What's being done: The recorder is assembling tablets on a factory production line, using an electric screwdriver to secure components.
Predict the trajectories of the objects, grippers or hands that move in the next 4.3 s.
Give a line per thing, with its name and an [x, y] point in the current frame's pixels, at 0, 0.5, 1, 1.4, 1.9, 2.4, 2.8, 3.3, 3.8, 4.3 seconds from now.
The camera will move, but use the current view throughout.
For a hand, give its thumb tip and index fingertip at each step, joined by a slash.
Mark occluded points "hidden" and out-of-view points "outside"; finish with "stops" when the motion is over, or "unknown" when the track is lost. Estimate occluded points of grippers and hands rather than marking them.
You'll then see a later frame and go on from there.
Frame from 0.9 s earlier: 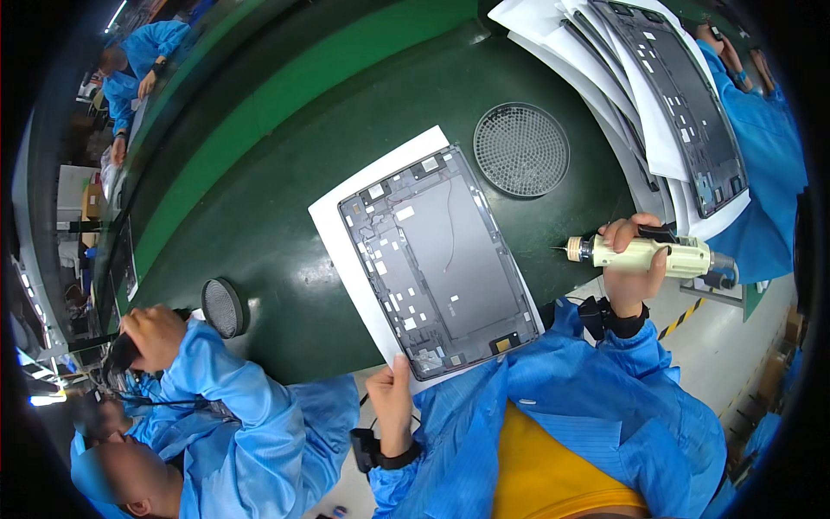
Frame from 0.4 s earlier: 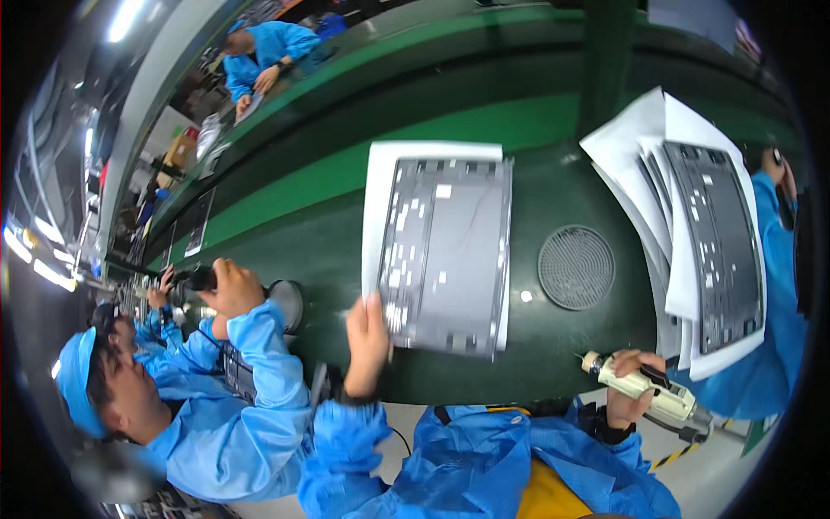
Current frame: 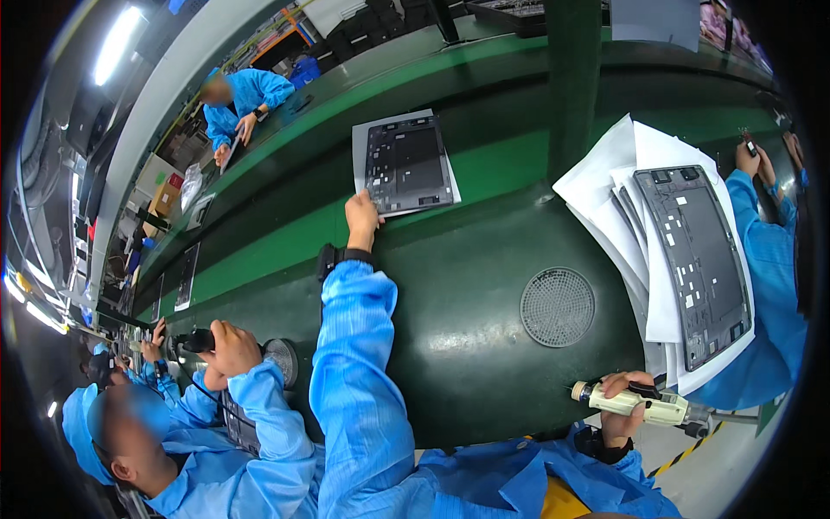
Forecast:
dark tablet housing with white sheet: [407, 163] [387, 195] stops
dark tablet housing with white sheet: [695, 263] [695, 263] [695, 263] [695, 263] [695, 263] [695, 263] [695, 263] [695, 263] [700, 217] [716, 204]
cream electric screwdriver: [642, 405] [648, 415] [671, 422] [691, 435] [731, 391] [694, 414] [662, 397] [732, 342] [737, 335] [732, 352]
left hand: [364, 188]/[374, 204] [383, 229]/[383, 232] [559, 451]/[567, 429] [590, 439]/[600, 430] [616, 455]/[633, 426] [610, 448]/[616, 424] [658, 270]/[644, 264] [662, 217]/[660, 222] [698, 235]/[694, 242] [736, 210]/[731, 214]
right hand: [643, 407]/[629, 375] [632, 413]/[617, 363] [723, 433]/[688, 324] [630, 434]/[687, 321] unknown

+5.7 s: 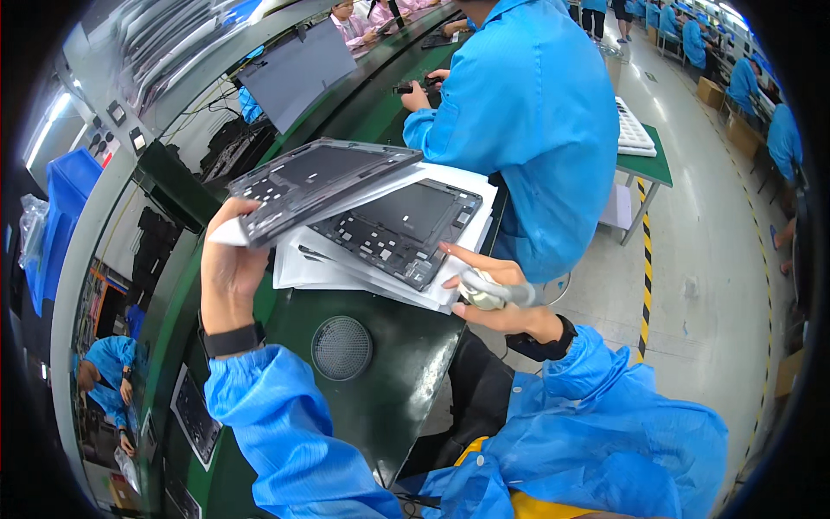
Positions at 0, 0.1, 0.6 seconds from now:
dark tablet housing with white sheet: [318, 186] [306, 199] [249, 236]
cream electric screwdriver: [485, 291] [492, 304] [446, 307]
left hand: [252, 196]/[254, 196] [229, 217]/[235, 215] [172, 285]/[186, 267]
right hand: [463, 306]/[452, 282] [467, 322]/[457, 302] [419, 347]/[380, 307]

